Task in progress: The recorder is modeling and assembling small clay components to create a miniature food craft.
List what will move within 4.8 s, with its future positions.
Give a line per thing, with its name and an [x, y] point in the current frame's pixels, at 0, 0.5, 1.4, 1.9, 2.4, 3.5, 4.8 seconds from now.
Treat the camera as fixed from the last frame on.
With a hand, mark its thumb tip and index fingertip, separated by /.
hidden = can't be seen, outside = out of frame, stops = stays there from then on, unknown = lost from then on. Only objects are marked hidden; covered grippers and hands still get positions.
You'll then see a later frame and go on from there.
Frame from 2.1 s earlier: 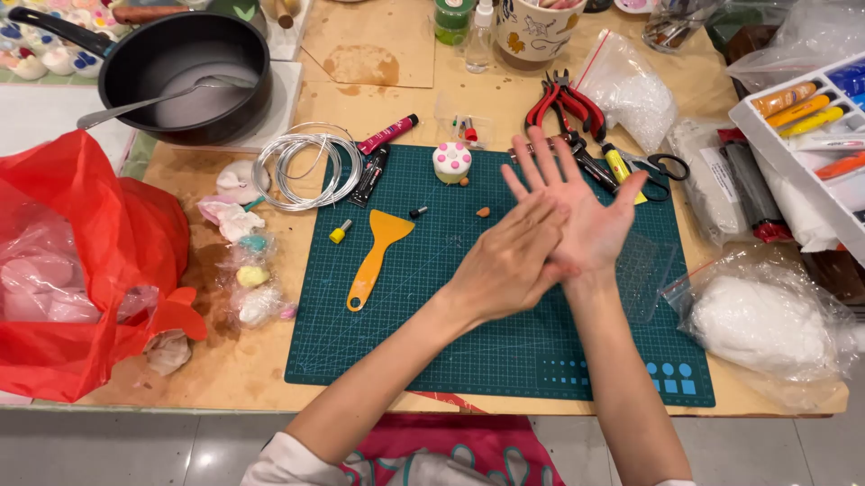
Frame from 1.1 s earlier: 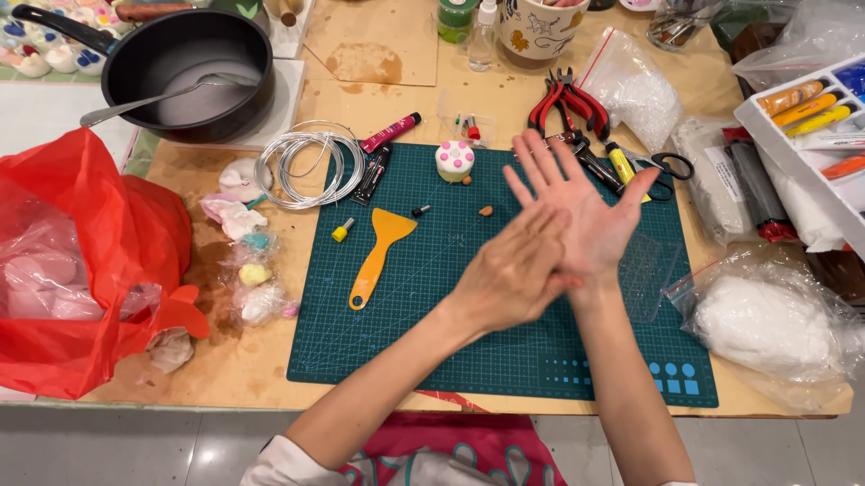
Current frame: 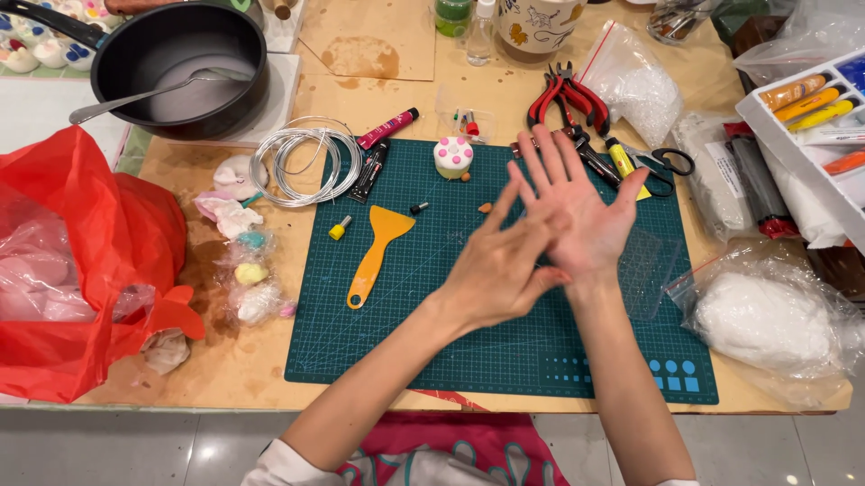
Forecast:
small orange-brown clay ball: [559, 214] [562, 218] [558, 217] [557, 217] [527, 212] [501, 192] [495, 198]
left hand: [571, 283]/[562, 227] [565, 268]/[556, 217] [556, 247]/[553, 200] [531, 205]/[524, 199] [522, 209]/[499, 180] [496, 195]/[490, 184] [477, 179]/[466, 157]
right hand: [656, 169]/[551, 125] [653, 169]/[549, 127] [620, 169]/[525, 133] [617, 170]/[526, 135] [580, 165]/[496, 150] [519, 184]/[497, 191] [513, 195]/[484, 197]

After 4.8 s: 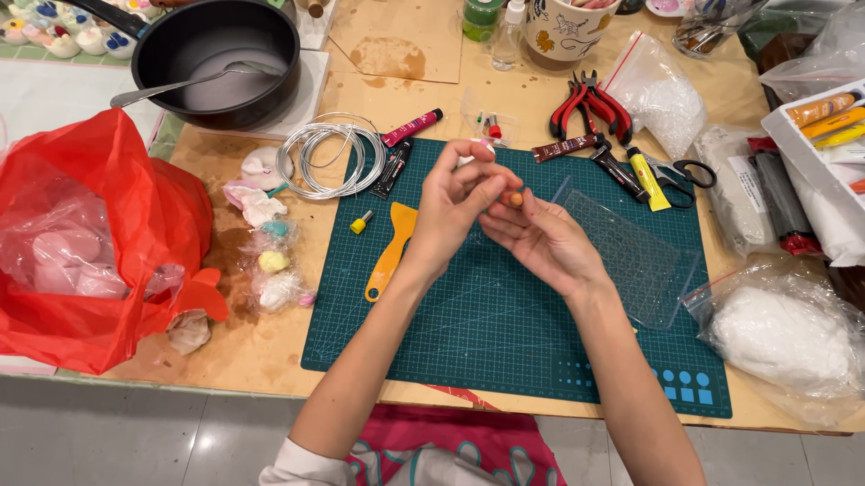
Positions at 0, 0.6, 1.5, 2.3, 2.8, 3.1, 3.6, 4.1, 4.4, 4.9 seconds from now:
small orange-brown clay ball: [515, 198] [518, 195] hidden hidden hidden hidden hidden [565, 247] [555, 244] [518, 187]
left hand: [500, 179]/[490, 156] [518, 201]/[505, 170] [544, 233]/[555, 220] [603, 299]/[604, 235] [598, 275]/[599, 223] [600, 278]/[604, 225] [586, 271]/[594, 228] [564, 254]/[573, 217] [553, 248]/[563, 215] [512, 191]/[495, 139]
right hand: [533, 197]/[503, 197] [534, 192]/[507, 190] [586, 164]/[544, 142] [693, 175]/[614, 124] [651, 175]/[564, 135] [656, 177]/[569, 134] [666, 174]/[585, 130] [635, 177]/[551, 139] [619, 176]/[538, 146] [552, 182]/[522, 182]

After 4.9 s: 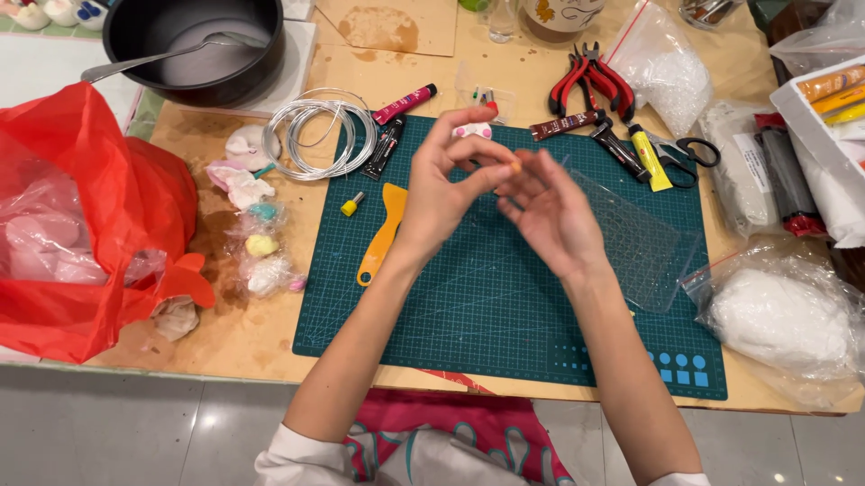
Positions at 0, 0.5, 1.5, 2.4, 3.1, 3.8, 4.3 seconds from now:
small orange-brown clay ball: [516, 165] [511, 173] [504, 179] [455, 165] [455, 163] [458, 162] [466, 161]
left hand: [510, 170]/[492, 113] [499, 165]/[486, 110] [502, 190]/[500, 127] [449, 165]/[455, 141] [454, 164]/[452, 137] [453, 162]/[441, 137] [467, 173]/[438, 118]
right hand: [553, 159]/[521, 160] [530, 171]/[510, 177] [522, 177]/[502, 182] [565, 138]/[538, 140] [559, 142]/[536, 140] [546, 145]/[525, 144] [496, 172]/[496, 134]

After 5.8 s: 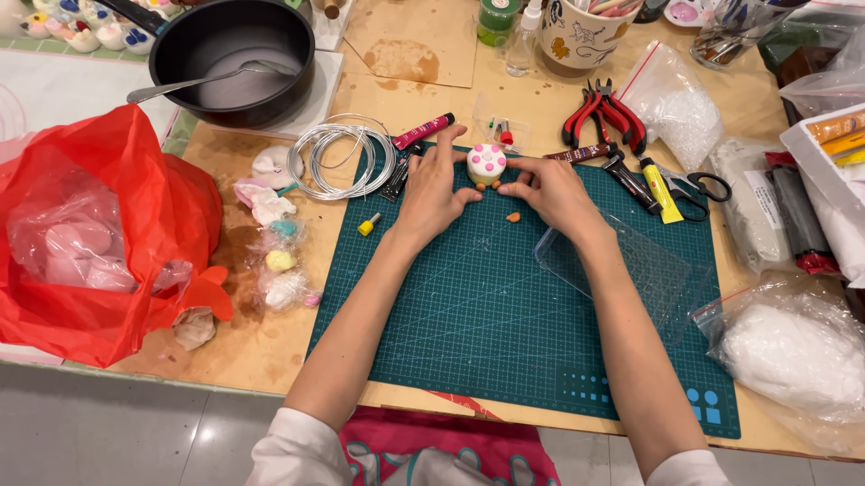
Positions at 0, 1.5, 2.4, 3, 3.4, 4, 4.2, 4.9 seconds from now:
small orange-brown clay ball: [481, 186] hidden [482, 189] [482, 185] hidden hidden hidden [531, 195]
miniature clay cake with white top and pink dots: [487, 163] [486, 167] [487, 167] [486, 165] [487, 166] [511, 179] [529, 175] [547, 173]
left hand: [479, 198]/[461, 128] [484, 193]/[461, 130] [479, 198]/[467, 129] [495, 203]/[463, 123] [498, 188]/[466, 114] [515, 207]/[481, 114] [518, 191]/[488, 111] [533, 210]/[509, 131]
right hand: [501, 194]/[506, 164] [504, 188]/[507, 158] [502, 194]/[505, 159] [496, 200]/[506, 160] [499, 200]/[505, 164] [586, 150]/[486, 150] [598, 150]/[500, 144] [615, 154]/[521, 128]

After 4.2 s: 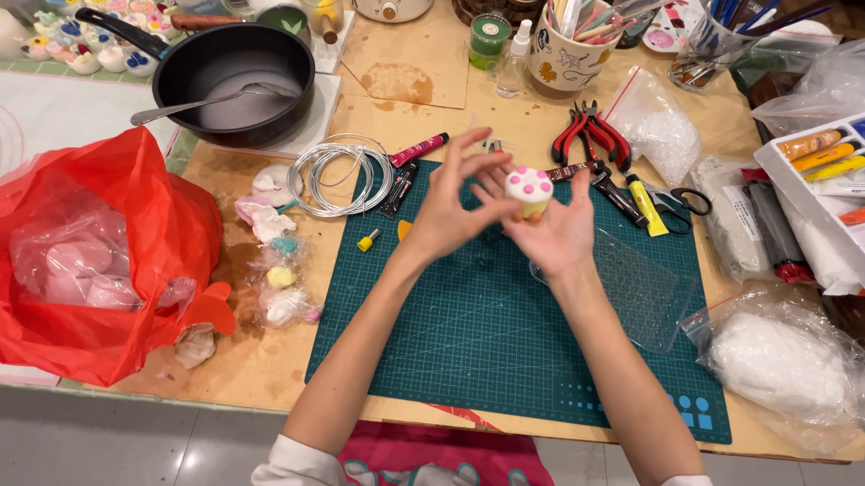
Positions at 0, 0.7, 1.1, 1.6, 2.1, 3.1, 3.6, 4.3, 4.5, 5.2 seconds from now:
miniature clay cake with white top and pink dots: [528, 192] [545, 190] [543, 186] [541, 191] [544, 190] [547, 193] [543, 194] [561, 194] stops
left hand: [518, 207]/[489, 132] [533, 225]/[510, 150] [534, 219]/[511, 148] [537, 220]/[529, 156] [543, 231]/[532, 218] [544, 227]/[538, 210] [538, 219]/[517, 177] [562, 228]/[541, 213] [566, 230]/[547, 209] [571, 233]/[547, 213]
right hand: [593, 168]/[500, 162] [609, 172]/[519, 147] [579, 168]/[521, 142] [576, 172]/[515, 149] [592, 180]/[528, 157] [580, 176]/[527, 148] [582, 178]/[527, 150] [632, 192]/[572, 149] [651, 200]/[582, 149] [635, 193]/[571, 150]

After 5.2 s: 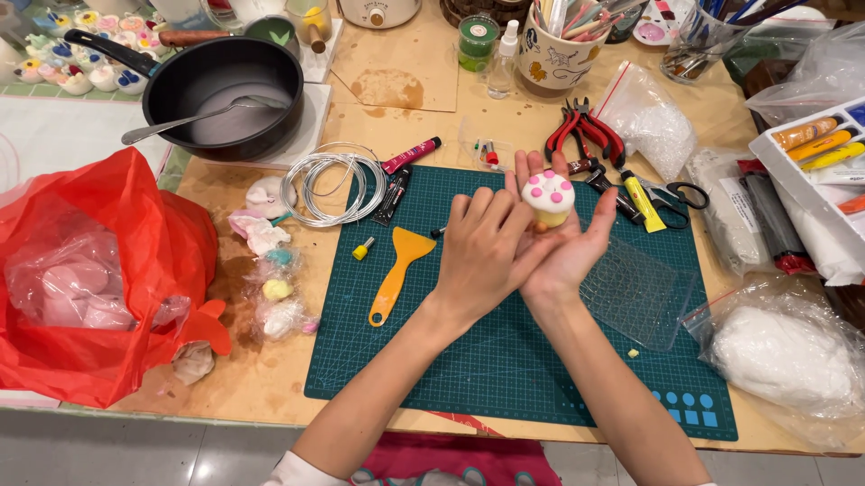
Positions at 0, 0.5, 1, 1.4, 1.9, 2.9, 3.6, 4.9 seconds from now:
small orange-brown clay ball: hidden hidden [524, 216] [518, 224] [505, 231] [504, 230] hidden hidden
miniature clay cake with white top and pink dots: [547, 198] [561, 195] [543, 195] [537, 201] [519, 205] [515, 204] [522, 205] [505, 210]
left hand: [557, 237]/[532, 217] [540, 247]/[550, 220] [540, 235]/[507, 180] [545, 240]/[503, 170] [531, 244]/[490, 154] [526, 247]/[487, 149] [517, 243]/[495, 157] [515, 243]/[494, 152]
right hand: [621, 193]/[555, 152] [604, 183]/[567, 149] [591, 183]/[544, 152] [583, 184]/[534, 157] [562, 175]/[508, 160] [551, 179]/[504, 162] [534, 182]/[508, 170] [559, 176]/[485, 168]

